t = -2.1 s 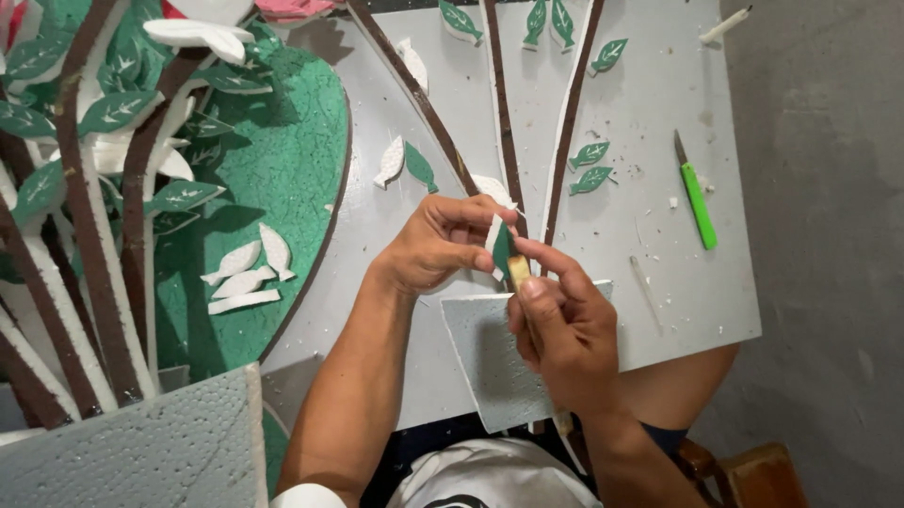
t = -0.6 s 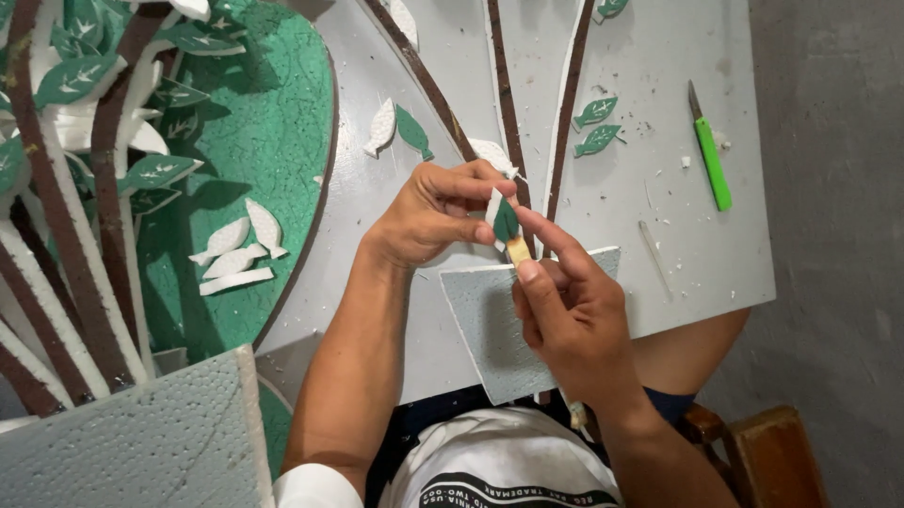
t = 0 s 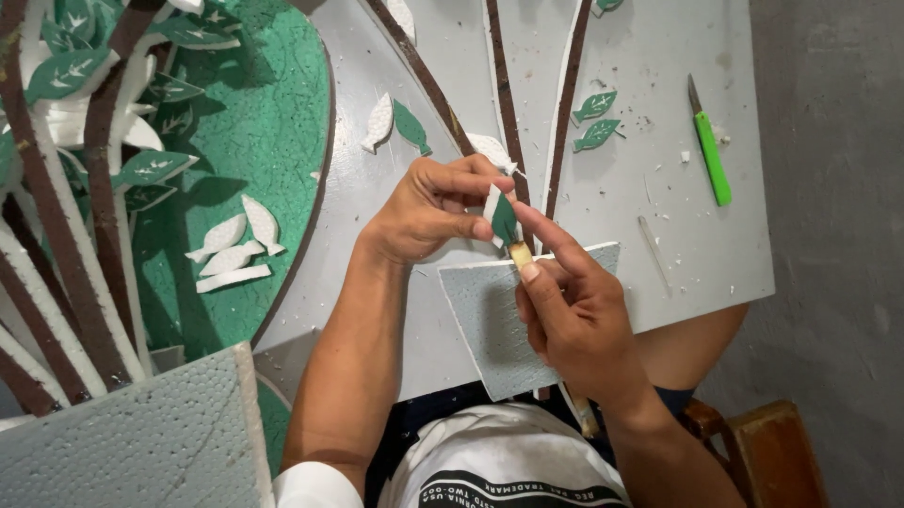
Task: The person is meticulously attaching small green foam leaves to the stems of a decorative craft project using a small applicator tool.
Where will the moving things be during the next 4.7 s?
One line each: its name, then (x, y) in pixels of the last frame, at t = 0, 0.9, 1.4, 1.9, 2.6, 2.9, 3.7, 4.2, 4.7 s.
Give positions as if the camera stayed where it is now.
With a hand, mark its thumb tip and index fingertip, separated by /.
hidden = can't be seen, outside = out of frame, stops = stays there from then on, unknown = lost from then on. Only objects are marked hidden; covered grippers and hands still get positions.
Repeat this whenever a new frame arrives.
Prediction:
craft knife with yellowish wooden handle: (521, 255) (524, 246) (522, 246) (523, 244) (518, 255) (517, 256) (530, 230) (519, 229) (519, 235)
left hand: (496, 237)/(506, 178) (497, 242)/(513, 185) (498, 241)/(511, 183) (501, 243)/(511, 186) (499, 240)/(510, 181) (496, 237)/(506, 178) (481, 225)/(510, 177) (482, 227)/(507, 178) (486, 232)/(506, 183)
right hand: (532, 268)/(519, 202) (543, 253)/(523, 195) (540, 252)/(518, 199) (536, 254)/(516, 203) (529, 262)/(515, 197) (527, 265)/(516, 194) (535, 237)/(534, 225) (524, 237)/(518, 222) (521, 246)/(516, 234)

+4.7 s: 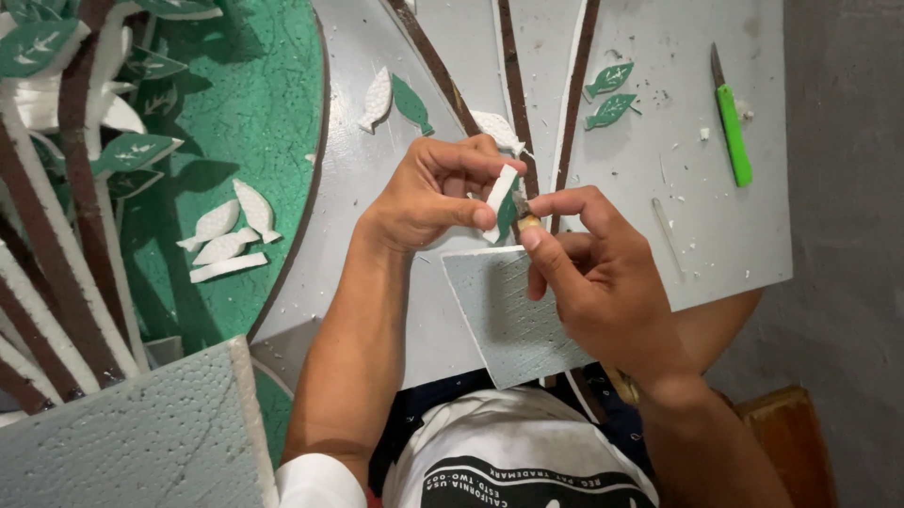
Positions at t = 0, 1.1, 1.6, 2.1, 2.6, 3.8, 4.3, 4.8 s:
craft knife with yellowish wooden handle: (528, 224) (546, 239) (519, 229) (521, 230) (525, 237) stops
right hand: (530, 236)/(525, 223) (546, 254)/(542, 230) (514, 243)/(513, 211) (512, 245)/(511, 213) (517, 251)/(514, 220) (540, 255)/(522, 225) (538, 252)/(520, 227) (532, 254)/(517, 234)

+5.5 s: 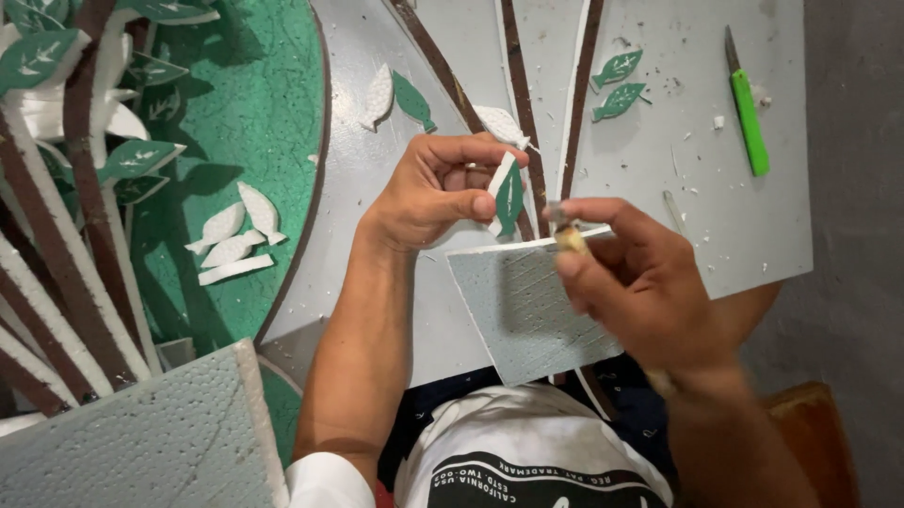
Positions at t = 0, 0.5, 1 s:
craft knife with yellowish wooden handle: (571, 243) (541, 251) (548, 254)
right hand: (561, 263)/(547, 219) (516, 233)/(521, 211) (514, 242)/(514, 222)

